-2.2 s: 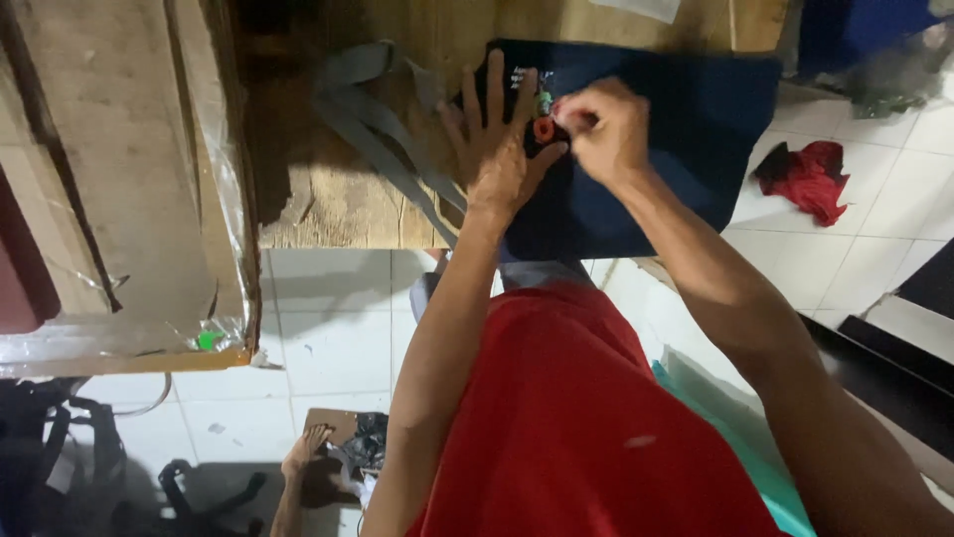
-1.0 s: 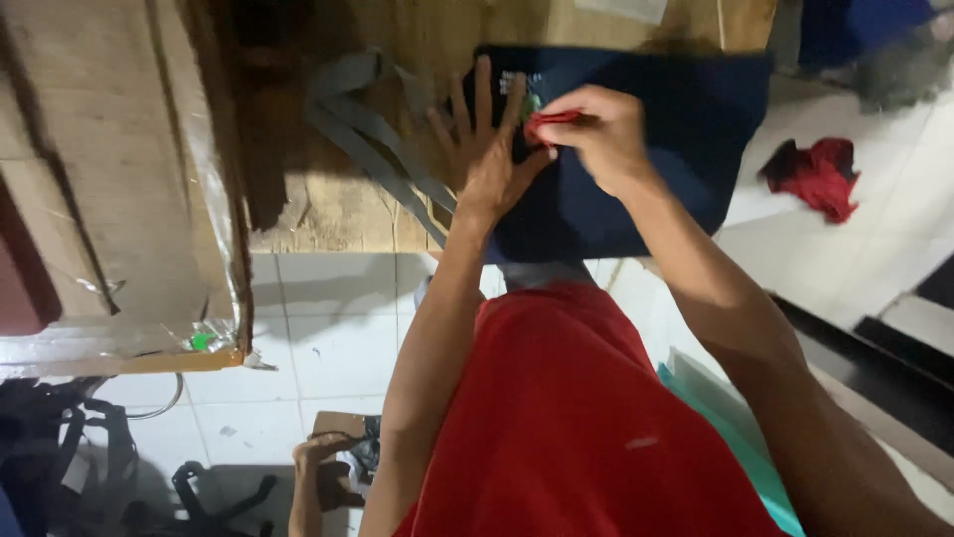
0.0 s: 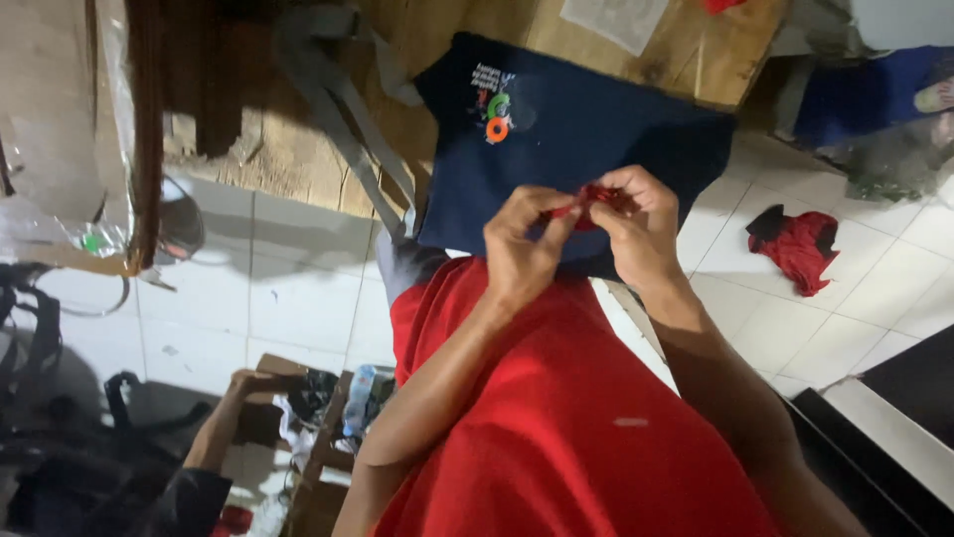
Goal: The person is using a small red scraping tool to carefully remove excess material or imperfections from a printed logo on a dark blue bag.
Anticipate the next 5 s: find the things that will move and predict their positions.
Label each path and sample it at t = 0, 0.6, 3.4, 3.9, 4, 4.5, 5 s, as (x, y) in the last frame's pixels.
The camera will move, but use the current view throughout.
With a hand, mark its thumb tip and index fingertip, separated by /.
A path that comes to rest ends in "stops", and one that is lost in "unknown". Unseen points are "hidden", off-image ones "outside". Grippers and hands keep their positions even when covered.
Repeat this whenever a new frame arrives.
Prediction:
small red cloth wad: (592, 204) (545, 165) hidden hidden hidden (525, 80) (518, 72)
left hand: (569, 205)/(570, 201) (544, 171)/(536, 150) unknown
right hand: (584, 205)/(593, 188) (560, 168)/(552, 154) outside unknown

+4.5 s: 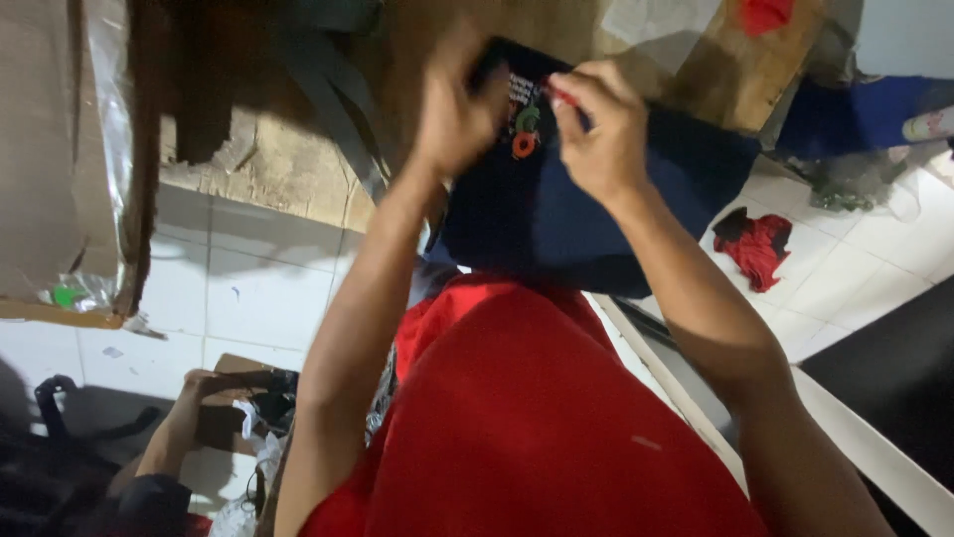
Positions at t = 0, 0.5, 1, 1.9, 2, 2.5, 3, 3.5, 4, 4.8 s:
small red cloth wad: (563, 95) (553, 85) (543, 75) (542, 74) (539, 75) (529, 79) (523, 81) (517, 84) (525, 81) (535, 68)
left hand: (500, 64)/(500, 50) (531, 148)/(513, 46) (522, 169)/(511, 47) (527, 170)/(511, 49) (529, 172)/(510, 48) (518, 167)/(507, 46) stops
right hand: (557, 94)/(554, 78) (543, 92)/(534, 92) (542, 66)/(536, 62) (546, 92)/(533, 86) (547, 97)/(535, 100) (548, 85)/(536, 86) (543, 86)/(542, 101) (545, 100)/(551, 111) (531, 77)/(536, 82) (545, 67)/(549, 80)

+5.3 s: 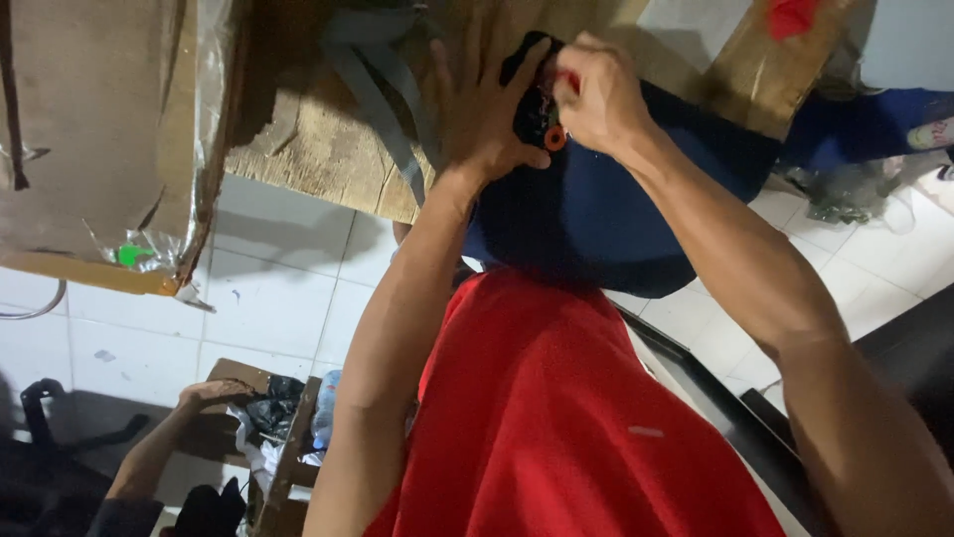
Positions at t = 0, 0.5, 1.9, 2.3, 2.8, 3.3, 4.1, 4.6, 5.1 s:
small red cloth wad: (568, 81) (551, 96) (548, 104) (581, 89) (574, 93) (566, 97) (572, 94) (575, 92) (578, 84)
left hand: (555, 166)/(542, 39) (545, 163)/(546, 41) (547, 172)/(545, 39) (538, 165)/(545, 39) (540, 162)/(546, 38) (540, 166)/(544, 40) (566, 154)/(561, 49) (574, 152)/(558, 47) (559, 159)/(561, 47)
right hand: (571, 78)/(570, 94) (565, 96)/(570, 109) (562, 104)/(569, 114) (577, 84)/(576, 95) (582, 107)/(567, 105) (569, 92)/(564, 92) (588, 90)/(574, 76) (582, 90)/(577, 85) (596, 99)/(577, 87)

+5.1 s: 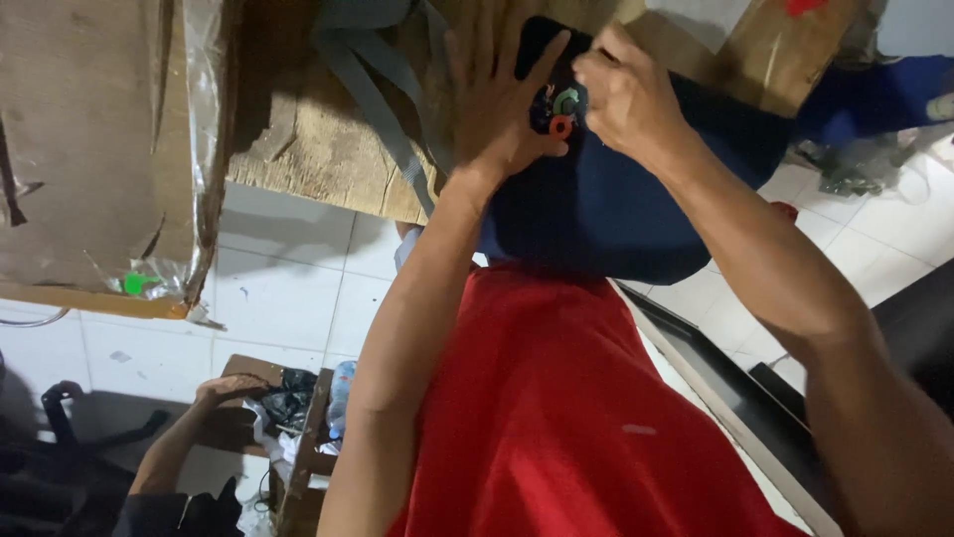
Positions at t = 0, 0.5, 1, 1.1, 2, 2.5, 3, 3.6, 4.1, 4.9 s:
small red cloth wad: (584, 70) (587, 61) (583, 96) (578, 73) hidden hidden (573, 83) (562, 97) (554, 109) (569, 96)
left hand: (564, 149)/(564, 31) (569, 145)/(565, 37) (569, 144)/(562, 32) (566, 139)/(560, 35) (572, 145)/(560, 34) (577, 118)/(562, 34) (545, 162)/(559, 34) (534, 159)/(555, 34) (532, 160)/(550, 40) (530, 168)/(550, 38)
right hand: (603, 85)/(582, 73) (594, 55)/(586, 57) (585, 86)/(580, 89) (586, 66)/(577, 65) (591, 81)/(582, 90) (573, 111)/(560, 113) (571, 78)/(569, 68) (553, 89)/(556, 103) (560, 100)/(553, 104) (569, 85)/(559, 81)

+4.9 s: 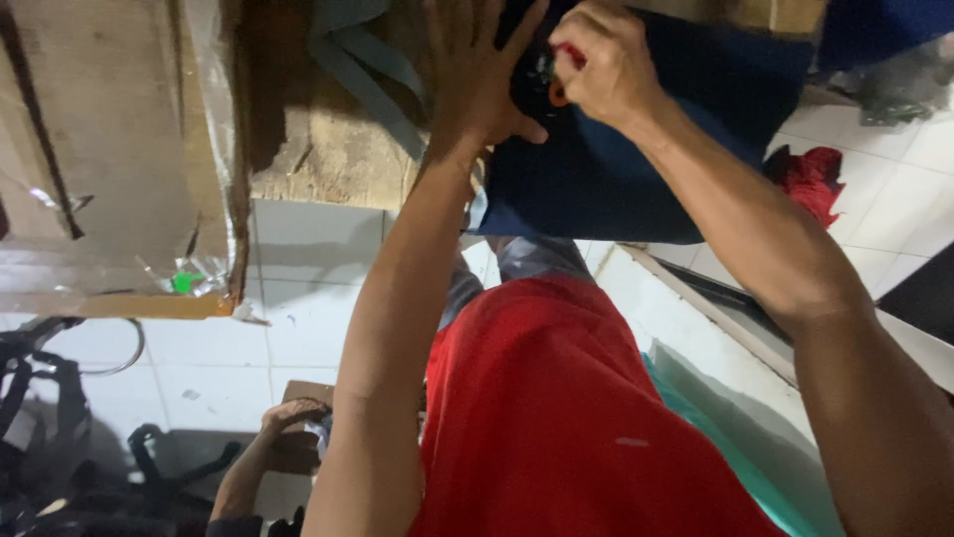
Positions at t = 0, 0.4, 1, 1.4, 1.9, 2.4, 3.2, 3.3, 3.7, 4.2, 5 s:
small red cloth wad: (569, 55) (562, 61) (583, 52) (572, 82) (582, 56) (578, 95) (593, 72) (582, 93) (579, 95) (583, 80) (576, 86)
left hand: (542, 139)/(541, 1) (546, 135)/outside (545, 134)/outside (546, 126)/(537, 6) (543, 127)/outside (546, 124)/outside (555, 129)/outside (556, 131)/(539, 2) (554, 125)/outside stops
right hand: (568, 44)/(556, 41) (567, 45)/(556, 46) (579, 31)/(569, 39) (575, 63)/(570, 71) (571, 46)/(570, 51) (581, 80)/(574, 89) (583, 65)/(586, 66) (580, 87)/(572, 84) (574, 92)/(565, 90) (579, 76)/(571, 72) (567, 88)/(554, 82)

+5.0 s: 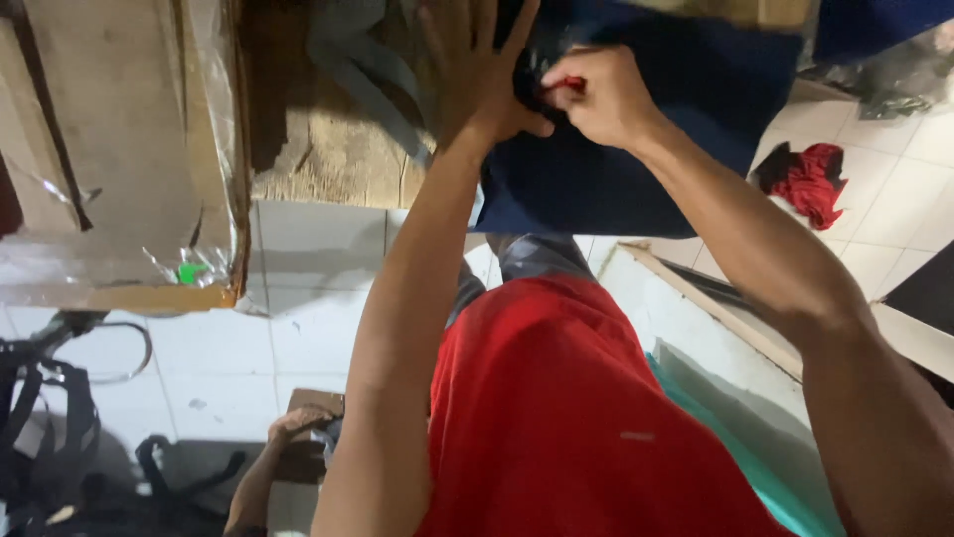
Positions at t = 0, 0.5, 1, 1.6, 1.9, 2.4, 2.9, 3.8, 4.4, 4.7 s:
small red cloth wad: (565, 87) (591, 88) (611, 95) (631, 111) (622, 109) (627, 126) (638, 177) (536, 63) (533, 62) (536, 44)
left hand: (552, 123)/outside (590, 112)/(583, 50) (584, 100)/(574, 103) (601, 128)/(599, 72) (596, 121)/(585, 70) (608, 155)/(584, 101) (617, 179)/(608, 130) (562, 138)/(505, 40) (566, 136)/(507, 38) (568, 130)/(504, 31)
right hand: (556, 89)/(544, 83) (609, 95)/(613, 63) (617, 94)/(612, 79) (627, 106)/(621, 110) (676, 77)/(664, 41) (636, 126)/(658, 74) (614, 193)/(623, 166) (555, 85)/(547, 62) (553, 69)/(543, 68) (548, 45)/(538, 29)

